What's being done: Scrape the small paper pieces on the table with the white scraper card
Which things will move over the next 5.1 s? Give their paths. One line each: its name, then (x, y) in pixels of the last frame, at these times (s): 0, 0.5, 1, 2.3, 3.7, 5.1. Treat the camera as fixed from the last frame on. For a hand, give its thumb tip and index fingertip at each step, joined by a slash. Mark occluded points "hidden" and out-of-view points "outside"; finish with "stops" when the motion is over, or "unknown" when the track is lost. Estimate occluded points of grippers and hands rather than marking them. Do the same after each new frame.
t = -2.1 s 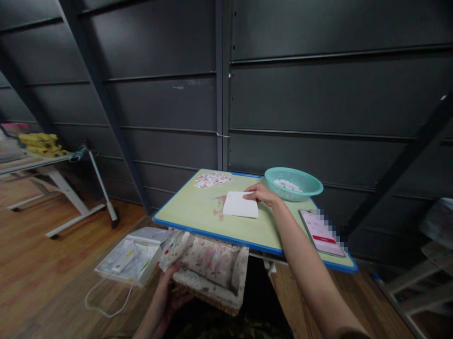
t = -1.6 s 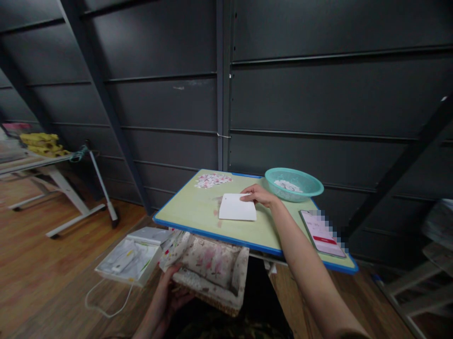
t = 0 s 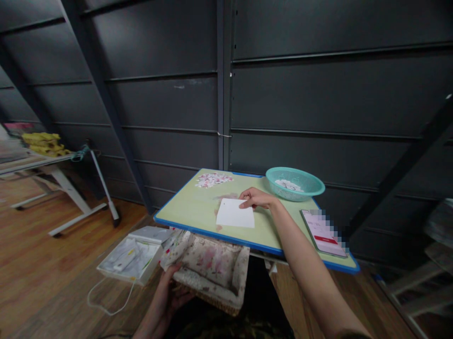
white scraper card: (236, 213) (232, 211) (235, 202) (230, 206) (236, 197) (228, 217)
right hand: (243, 209)/(240, 206) (238, 206)/(235, 203) (241, 198)/(238, 197) (235, 201)/(234, 200) (242, 192)/(240, 193) (234, 211)/(231, 208)

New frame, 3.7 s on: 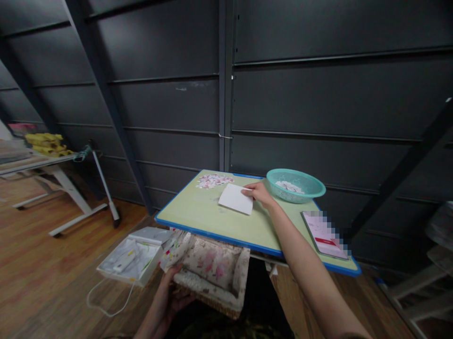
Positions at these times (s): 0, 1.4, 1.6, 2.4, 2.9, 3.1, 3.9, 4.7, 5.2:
white scraper card: (236, 199) (229, 218) (228, 213) (229, 207) (240, 192) (243, 192) (251, 197) (248, 199) (247, 199)
right hand: (242, 193)/(240, 195) (235, 212)/(232, 209) (234, 208)/(232, 206) (236, 201)/(233, 200) (248, 184)/(245, 187) (252, 183)/(248, 185) (256, 185)/(254, 190) (252, 186)/(251, 192) (250, 187)/(250, 193)

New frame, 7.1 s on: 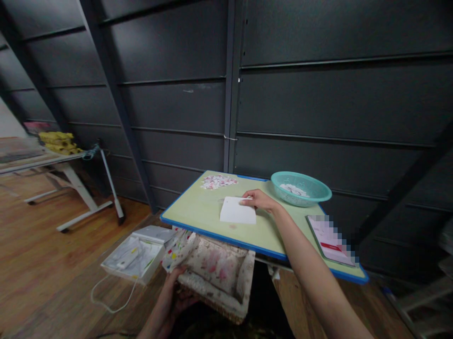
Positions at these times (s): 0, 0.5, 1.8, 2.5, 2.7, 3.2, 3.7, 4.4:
white scraper card: (238, 211) (236, 223) (253, 205) (250, 205) (247, 206) (246, 206) (246, 208) (244, 204)
right hand: (241, 204)/(243, 204) (241, 215)/(244, 214) (259, 192)/(258, 198) (255, 193)/(254, 198) (252, 195)/(250, 199) stops

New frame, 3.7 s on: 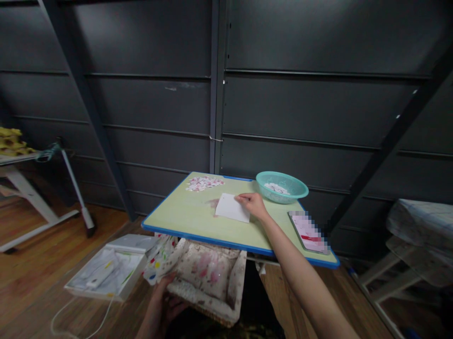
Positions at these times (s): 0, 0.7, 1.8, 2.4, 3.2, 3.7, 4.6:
white scraper card: (233, 208) (232, 204) (236, 211) (232, 212) (229, 220) (233, 224) (231, 203)
right hand: (237, 198)/(235, 201) (237, 196)/(234, 199) (239, 198)/(238, 201) (235, 201)/(235, 205) (231, 209)/(232, 212) (232, 211)/(234, 214) (238, 194)/(238, 199)

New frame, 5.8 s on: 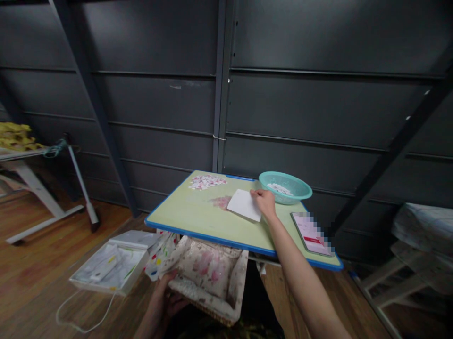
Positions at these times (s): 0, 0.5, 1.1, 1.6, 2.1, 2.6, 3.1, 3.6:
white scraper card: (244, 205) (242, 207) (239, 210) (235, 209) (231, 213) (226, 217) (231, 210) (225, 208)
right hand: (252, 191)/(250, 198) (248, 193)/(246, 200) (243, 196)/(243, 204) (239, 198)/(240, 203) (236, 201)/(237, 205) (229, 209)/(230, 211) (237, 197)/(237, 203) (234, 198)/(233, 202)

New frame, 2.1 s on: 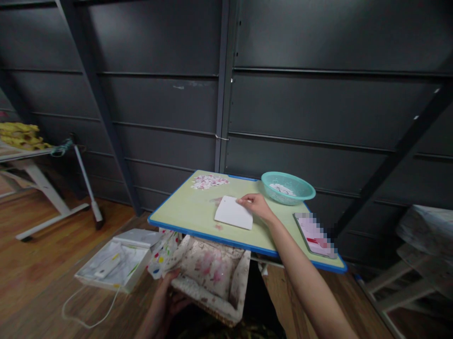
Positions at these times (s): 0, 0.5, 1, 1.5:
right hand: (238, 201)/(239, 205) (231, 209)/(232, 211) (239, 197)/(239, 203) (237, 198)/(236, 201)

